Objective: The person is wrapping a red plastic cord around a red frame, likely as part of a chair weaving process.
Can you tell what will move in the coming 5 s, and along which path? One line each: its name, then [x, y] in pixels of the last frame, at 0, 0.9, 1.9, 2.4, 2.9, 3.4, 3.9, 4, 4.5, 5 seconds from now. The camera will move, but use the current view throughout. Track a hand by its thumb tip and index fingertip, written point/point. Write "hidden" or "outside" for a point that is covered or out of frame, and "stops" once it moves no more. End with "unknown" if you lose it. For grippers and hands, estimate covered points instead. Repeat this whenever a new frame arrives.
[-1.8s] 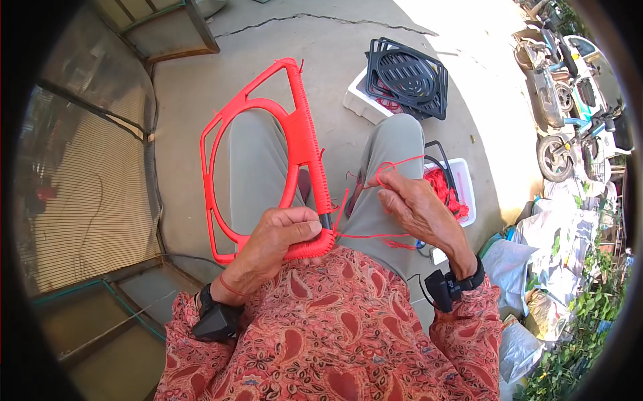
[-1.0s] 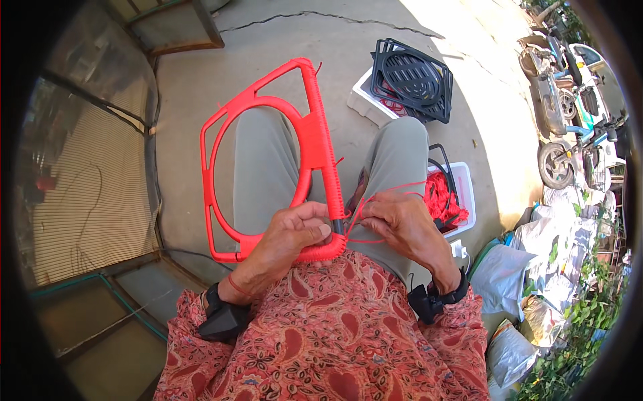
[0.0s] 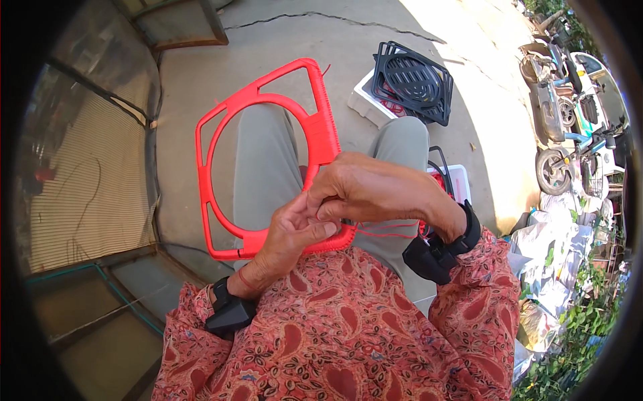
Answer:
red cord-wrapped frame: [316, 140] [313, 140] [314, 157] [314, 158] [314, 155] [314, 156] [314, 159] [310, 159] stops
red plastic cord: [370, 227] [358, 212] [367, 217] [367, 217] [368, 217] [369, 219] [369, 218] [365, 220] [403, 231] [393, 242]
left hand: [334, 224]/[334, 192] [323, 213]/[330, 214] [334, 229]/[339, 236] [330, 223]/[341, 231] [332, 216]/[340, 227] [327, 210]/[335, 223] [327, 221]/[336, 229] [329, 228]/[338, 232] [339, 252]/[348, 233] [337, 253]/[344, 241]
right hand: [330, 222]/[321, 214] [387, 232]/[386, 230] [337, 238]/[325, 219] [333, 241]/[326, 217] [334, 233]/[326, 210] [330, 237]/[325, 218] [350, 240]/[343, 231] [375, 240]/[368, 234] [498, 205]/[494, 210] [485, 210]/[484, 220]

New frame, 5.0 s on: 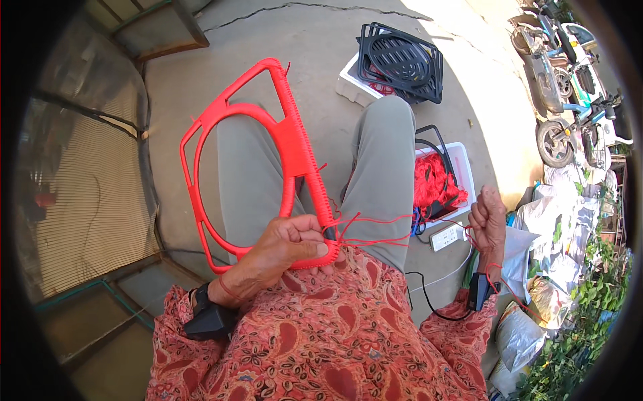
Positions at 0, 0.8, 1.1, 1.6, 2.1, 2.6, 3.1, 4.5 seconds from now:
red cord-wrapped frame: [289, 149] [280, 150] [285, 147] [284, 146] [276, 147] [279, 148] [279, 151] [284, 155]
red plastic cord: [392, 230] [385, 226] [404, 235] [374, 242] [386, 224] [382, 233] [356, 240] [361, 249]
left hand: [327, 248]/[335, 236] [323, 250]/[336, 232] [325, 252]/[340, 234] [320, 253]/[335, 237] [315, 258]/[330, 226] [319, 258]/[331, 229] [304, 220]/[327, 228] [318, 246]/[330, 241]
right hand: [486, 190]/[486, 201] [418, 220]/[416, 220] [506, 221]/[503, 223] [363, 251]/[361, 241] [465, 223]/[458, 230] [449, 211]/[449, 210] [352, 250]/[344, 249] [353, 261]/[351, 257]

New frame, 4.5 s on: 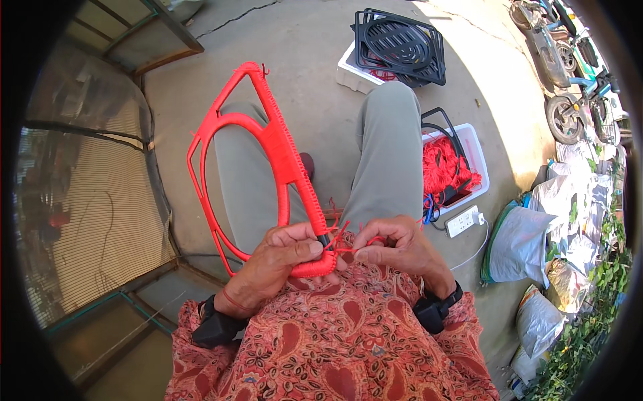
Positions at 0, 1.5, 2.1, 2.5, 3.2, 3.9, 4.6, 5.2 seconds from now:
red plastic cord: [367, 244] [362, 248] [362, 248] [367, 240] [354, 242] [352, 242] [352, 247] [354, 248]
left hand: [321, 244]/[334, 238] [324, 246]/[342, 236] [325, 245]/[341, 236] [325, 248]/[344, 236] [327, 250]/[344, 238] [329, 249]/[342, 240] [331, 251]/[349, 235] [330, 251]/[349, 238]
right hand: [359, 257]/[358, 252] [374, 243]/[367, 258] [373, 249]/[365, 260] [396, 217]/[379, 211] [350, 251]/[349, 246] [352, 249]/[347, 253] [351, 254]/[350, 265] [357, 258]/[350, 258]

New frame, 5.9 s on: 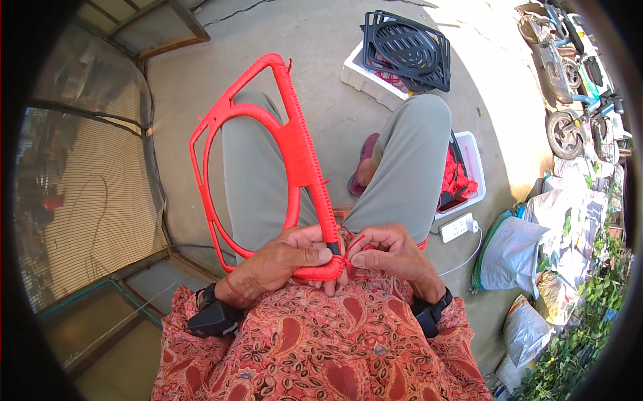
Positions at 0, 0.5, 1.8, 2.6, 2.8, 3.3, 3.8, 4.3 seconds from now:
red cord-wrapped frame: [293, 154] [294, 152] [280, 136] [280, 137] [281, 137] [283, 139] stops
red plastic cord: [357, 248] [360, 251] [357, 234] [358, 246] [357, 246] [360, 236] [354, 231] [360, 239]
left hand: [333, 248]/[346, 247] [336, 244]/[351, 235] [321, 231]/[337, 228] [318, 235]/[338, 228] [319, 234]/[336, 229] [323, 235]/[341, 227] [317, 239]/[337, 232] [317, 239]/[335, 234]
right hand: [356, 259]/[351, 259] [363, 229]/[355, 227] [363, 238]/[359, 226] [370, 216]/[372, 212] [368, 222]/[370, 215] [351, 247]/[349, 234] [348, 239]/[343, 235] [351, 252]/[348, 240]

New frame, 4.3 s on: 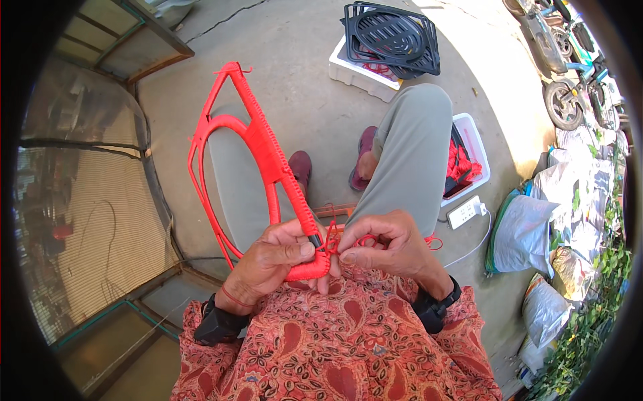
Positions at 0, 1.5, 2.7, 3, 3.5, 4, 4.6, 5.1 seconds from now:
red cord-wrapped frame: [263, 153] [268, 154] [277, 153] [273, 155] [275, 155] stops
red plastic cord: [356, 241] [359, 238] [367, 230] [365, 239] [362, 238] [364, 232] [354, 233] [358, 222]
left hand: [310, 246]/[330, 238] [320, 243]/[335, 227] [333, 231]/[347, 230] [324, 238]/[338, 232] [327, 242]/[340, 239] stops
right hand: [347, 255]/[344, 243] [351, 244]/[343, 241] [355, 233]/[352, 228] [350, 244]/[346, 233] [353, 242]/[345, 232] [347, 237]/[341, 235] [349, 227]/[345, 233] [343, 230]/[346, 236]

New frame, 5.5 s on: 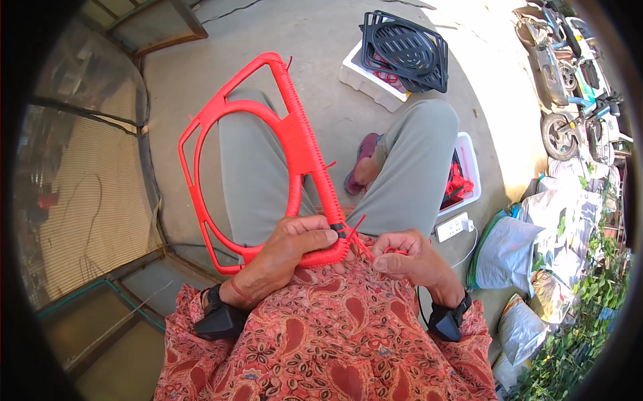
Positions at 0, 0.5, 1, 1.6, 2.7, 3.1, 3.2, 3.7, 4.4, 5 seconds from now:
red cord-wrapped frame: [294, 145] [290, 134] [279, 126] [276, 133] [280, 133] [269, 134] [269, 134] [271, 134] [272, 137] [274, 139]
red plastic cord: [368, 251] [374, 259] [376, 245] [377, 224] [372, 214] [364, 213] [363, 212] [363, 230] [365, 236] [368, 239]
left hand: [334, 230]/[344, 236] [339, 206]/[346, 218] [332, 192]/[337, 202] [334, 200]/[338, 208] [332, 209]/[343, 210] [319, 230]/[330, 216] [317, 230]/[327, 218] [311, 217]/[324, 222] [314, 222]/[325, 224] [321, 231]/[338, 212]
right hand: [379, 261]/[379, 265] [390, 296]/[390, 299] [411, 282]/[406, 284] [398, 224]/[403, 216] [357, 219]/[355, 214] [350, 219]/[348, 215] [347, 221]/[345, 216] [341, 234]/[339, 230] [342, 237]/[343, 233] [344, 241]/[345, 237]

